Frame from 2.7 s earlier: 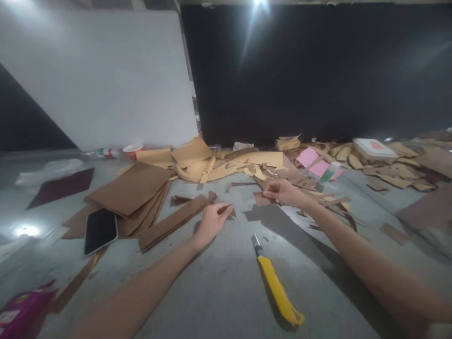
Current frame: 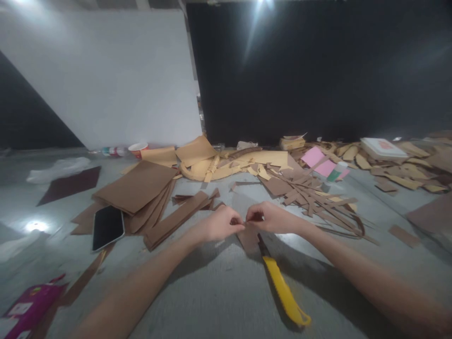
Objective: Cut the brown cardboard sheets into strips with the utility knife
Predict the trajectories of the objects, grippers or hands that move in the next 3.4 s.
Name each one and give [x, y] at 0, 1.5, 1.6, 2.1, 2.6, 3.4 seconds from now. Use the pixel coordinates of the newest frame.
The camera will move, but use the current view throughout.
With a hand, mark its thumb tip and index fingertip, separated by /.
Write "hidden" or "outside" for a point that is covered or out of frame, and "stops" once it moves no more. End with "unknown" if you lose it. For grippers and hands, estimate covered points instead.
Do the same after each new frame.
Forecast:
yellow utility knife: [282, 283] hidden [291, 234] [278, 219] [279, 220] [291, 218]
small brown cardboard piece: [248, 236] [246, 221] stops
left hand: [244, 228]/[242, 234] [243, 222]/[252, 218] [243, 222]/[253, 217] [243, 222]/[252, 220] [245, 222]/[252, 218] [244, 221]/[254, 216]

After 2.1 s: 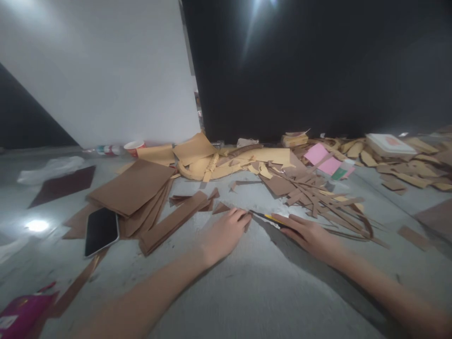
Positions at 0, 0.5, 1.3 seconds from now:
yellow utility knife: [281, 221] [282, 222] [295, 220]
right hand: [283, 229]/[270, 216] [284, 230]/[270, 217] [297, 226]/[283, 212]

